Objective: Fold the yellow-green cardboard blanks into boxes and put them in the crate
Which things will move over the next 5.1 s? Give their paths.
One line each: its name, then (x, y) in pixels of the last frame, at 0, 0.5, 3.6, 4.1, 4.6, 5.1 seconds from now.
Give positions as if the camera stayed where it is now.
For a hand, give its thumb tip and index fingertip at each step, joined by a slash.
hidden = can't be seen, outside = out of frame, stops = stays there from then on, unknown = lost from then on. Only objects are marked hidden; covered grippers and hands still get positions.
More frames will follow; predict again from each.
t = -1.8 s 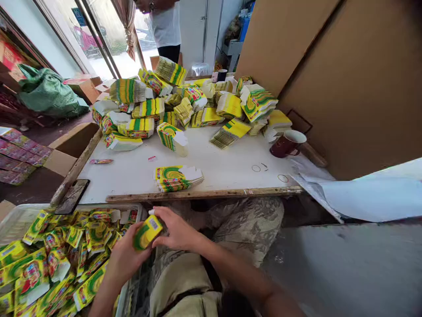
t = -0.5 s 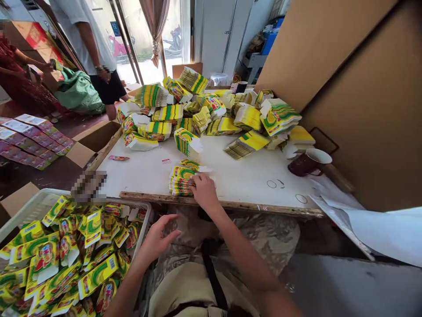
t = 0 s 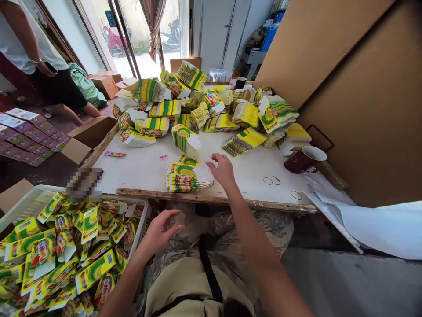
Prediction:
yellow-green cardboard box: (189, 161) (191, 161) (154, 218) (154, 214) (160, 204) (165, 217)
left hand: (179, 224)/(180, 212) (181, 230)/(182, 218) (151, 214)/(158, 203) (146, 206)/(155, 205) (154, 203)/(160, 200) (164, 229)/(157, 196)
right hand: (208, 163)/(210, 156) (200, 169)/(204, 159) (158, 225)/(171, 213) (160, 235)/(163, 206) (172, 216)/(168, 211) (177, 221)/(170, 224)

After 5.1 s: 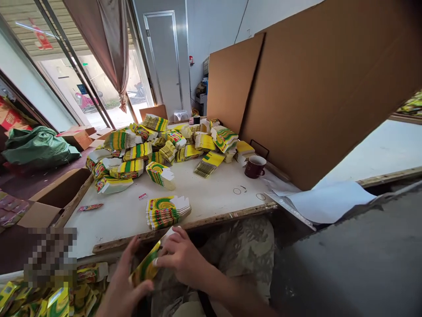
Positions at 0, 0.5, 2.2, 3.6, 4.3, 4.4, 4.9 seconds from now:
yellow-green cardboard box: (150, 262) (167, 260) (66, 296) hidden hidden hidden hidden
yellow-green cardboard box: hidden hidden (163, 205) (168, 208) (137, 242) (143, 239) (153, 251)
left hand: (150, 275)/(140, 241) (177, 265)/(164, 244) (112, 284)/(101, 276) (165, 223)/(165, 202) (136, 238)/(141, 234) (141, 242)/(146, 232) (130, 261)/(128, 229)
right hand: (162, 261)/(155, 267) (162, 252)/(156, 245) (173, 214)/(171, 215) (174, 210)/(172, 208) (144, 278)/(148, 253) (149, 266)/(154, 243) (164, 248)/(157, 251)

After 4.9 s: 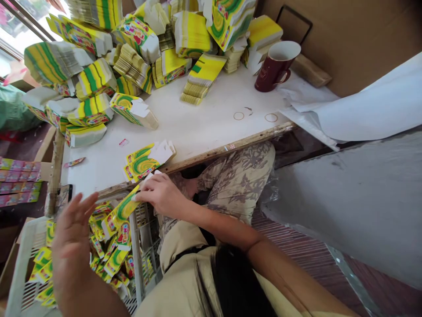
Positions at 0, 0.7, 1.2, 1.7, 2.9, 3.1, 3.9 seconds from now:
yellow-green cardboard box: (129, 204) (136, 206) (134, 209) (134, 219) (139, 216) (136, 214) hidden
left hand: (86, 231)/(88, 192) (151, 215)/(124, 199) (149, 218)/(140, 205) (143, 221)/(131, 209) (147, 222)/(140, 208) (143, 218)/(136, 203) (111, 239)/(88, 233)
right hand: (141, 199)/(135, 202) (133, 203)/(124, 203) (129, 218)/(122, 199) (141, 218)/(136, 212) (144, 224)/(140, 220) (140, 220)/(134, 212) (142, 195)/(138, 177)

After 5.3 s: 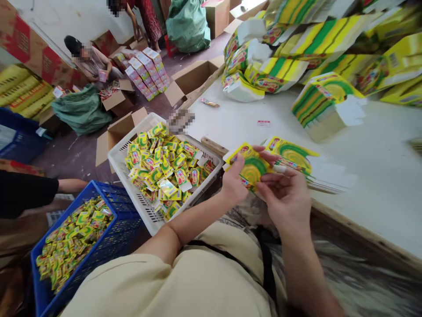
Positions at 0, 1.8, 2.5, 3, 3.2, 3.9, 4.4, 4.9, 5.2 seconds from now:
yellow-green cardboard box: (251, 167) (261, 199) (246, 190) (251, 192) (253, 191) hidden hidden hidden hidden
yellow-green cardboard box: hidden hidden hidden hidden hidden (295, 150) (246, 166) (253, 175) (241, 188)
left hand: (240, 152)/(265, 149) (254, 215)/(263, 190) (240, 200)/(246, 182) (241, 202)/(249, 183) (245, 202)/(252, 183) (204, 175)/(199, 161) (245, 158)/(258, 154) (248, 173)/(250, 169) (235, 171)/(240, 157)

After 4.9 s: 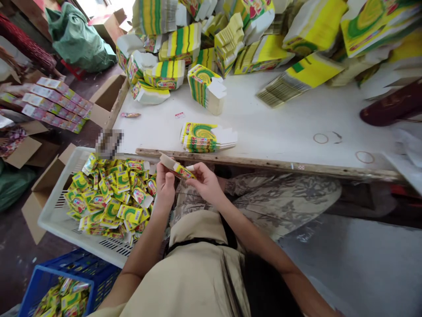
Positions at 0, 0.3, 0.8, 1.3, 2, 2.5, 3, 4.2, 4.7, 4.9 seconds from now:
yellow-green cardboard box: (178, 168) (176, 182) (193, 187) (181, 183) (184, 184) (184, 186) (184, 177) hidden hidden hidden
yellow-green cardboard box: hidden hidden hidden hidden hidden hidden hidden (201, 130) (162, 169) (161, 170)
left hand: (170, 170)/(177, 163) (150, 176)/(162, 159) (194, 198)/(189, 172) (185, 191)/(180, 172) (189, 194)/(185, 172) (185, 194)/(185, 172) (179, 184)/(167, 166) unknown
right hand: (183, 181)/(186, 175) (190, 181)/(185, 182) (185, 179)/(182, 167) (187, 186)/(175, 180) (185, 195)/(179, 188) (185, 196)/(182, 188) (188, 185)/(188, 177) (212, 141)/(211, 131) (180, 178)/(184, 170) (169, 194)/(172, 185)

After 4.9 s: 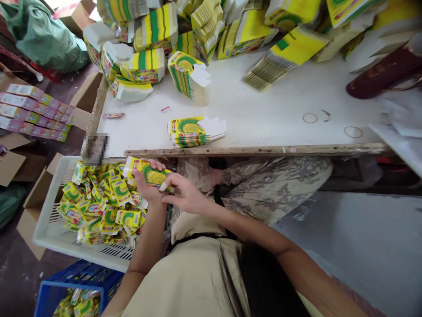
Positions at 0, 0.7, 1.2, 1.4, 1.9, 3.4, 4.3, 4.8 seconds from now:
yellow-green cardboard box: (149, 174) (170, 183) (181, 185) (175, 177) (173, 183) hidden hidden hidden
yellow-green cardboard box: hidden hidden hidden hidden (192, 128) (150, 174) (179, 172) (181, 174)
left hand: (133, 169)/(149, 161) (161, 197)/(157, 165) (184, 194)/(176, 176) (182, 192)/(176, 175) (176, 192)/(170, 178) (131, 166)/(146, 161) (186, 189)/(172, 165) (188, 191)/(177, 167)
right hand: (161, 197)/(164, 187) (178, 186)/(171, 189) (172, 180)/(168, 172) (173, 186)/(168, 169) (179, 188)/(172, 182) (163, 195)/(163, 176) (182, 173)/(182, 153) (181, 183)/(175, 168)

